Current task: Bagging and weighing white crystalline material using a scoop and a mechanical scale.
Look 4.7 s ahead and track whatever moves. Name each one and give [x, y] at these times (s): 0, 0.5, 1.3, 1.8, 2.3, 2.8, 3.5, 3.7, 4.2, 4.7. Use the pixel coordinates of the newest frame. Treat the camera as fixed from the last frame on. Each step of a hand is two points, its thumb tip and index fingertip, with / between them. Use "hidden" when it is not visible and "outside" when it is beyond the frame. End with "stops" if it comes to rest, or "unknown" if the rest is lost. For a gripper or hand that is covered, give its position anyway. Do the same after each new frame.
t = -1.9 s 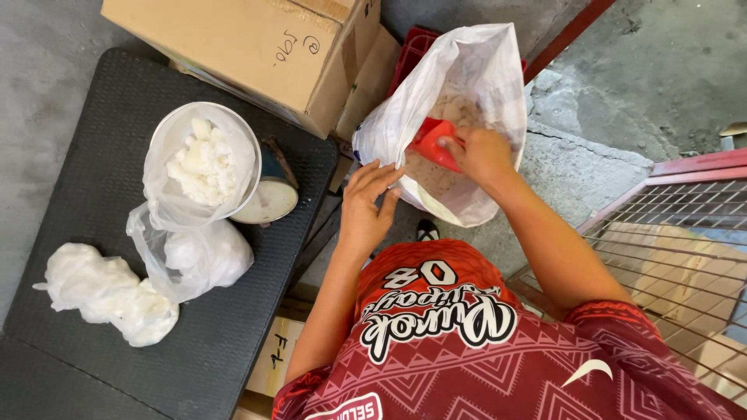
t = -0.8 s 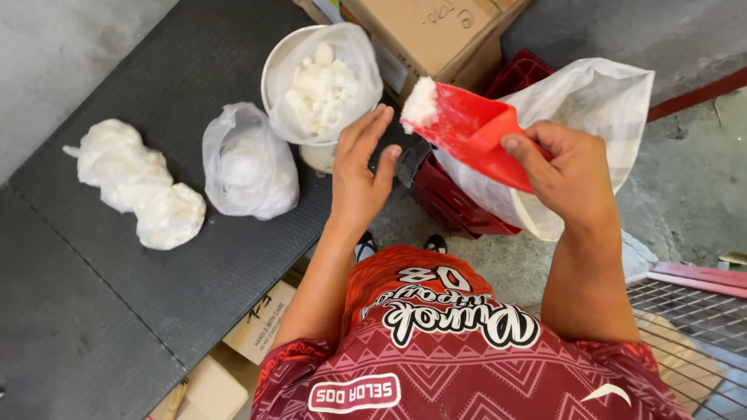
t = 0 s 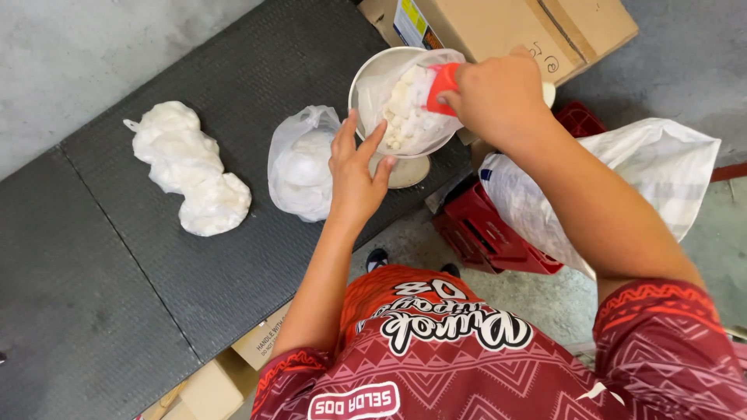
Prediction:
red plastic scoop: [441, 90] [441, 66] [653, 138] outside [679, 227] [619, 221] [602, 213] stops
left hand: [390, 160]/[385, 124] [391, 149]/[373, 109] [550, 168]/[564, 136] [631, 197]/[650, 171] [611, 228]/[624, 207] [601, 224]/[621, 198] stops
right hand: [443, 98]/[470, 92] [451, 80]/[472, 78] [697, 161]/[670, 176] outside [682, 243]/[700, 246] [632, 236]/[629, 234] [610, 227]/[616, 223] [609, 228]/[615, 225] [605, 224]/[616, 222] [613, 225]/[613, 223]

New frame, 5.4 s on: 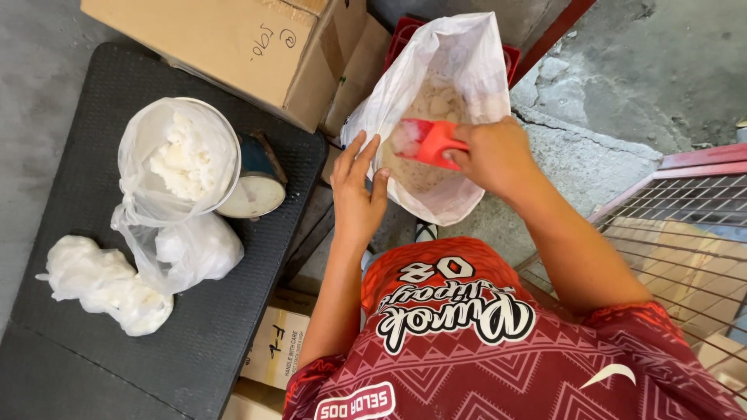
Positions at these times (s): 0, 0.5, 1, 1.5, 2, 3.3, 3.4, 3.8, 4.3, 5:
red plastic scoop: [434, 142] [425, 121] [269, 150] [149, 175] [138, 170] [327, 110] [359, 107] [462, 122] [438, 152] [410, 162]
left hand: [384, 171]/[377, 139] [326, 167]/[301, 132] [207, 216]/[164, 191] [153, 245]/[116, 225] [146, 242]/[107, 221] [268, 185]/[247, 161] [294, 181]/[277, 153] [360, 178]/[358, 154] [378, 186]/[377, 163] [374, 187]/[371, 161]
right hand: [447, 156]/[457, 142] [454, 141]/[469, 132] [302, 162]/[313, 150] [167, 184]/[168, 169] [156, 162]/[162, 163] [358, 129]/[372, 129] [390, 127]/[403, 126] [490, 149]/[502, 154] [452, 164]/[457, 147] [430, 169]/[430, 162]

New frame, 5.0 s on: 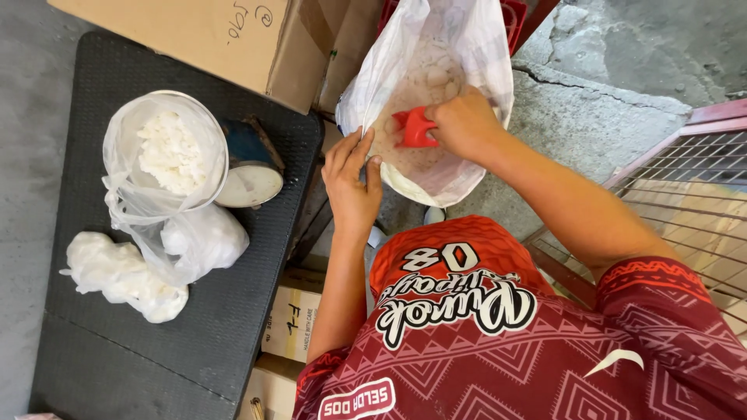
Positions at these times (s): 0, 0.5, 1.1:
red plastic scoop: [414, 127] [401, 116] [400, 115]
right hand: [436, 134]/[436, 125] [417, 127]/[423, 119] [417, 126]/[422, 115]

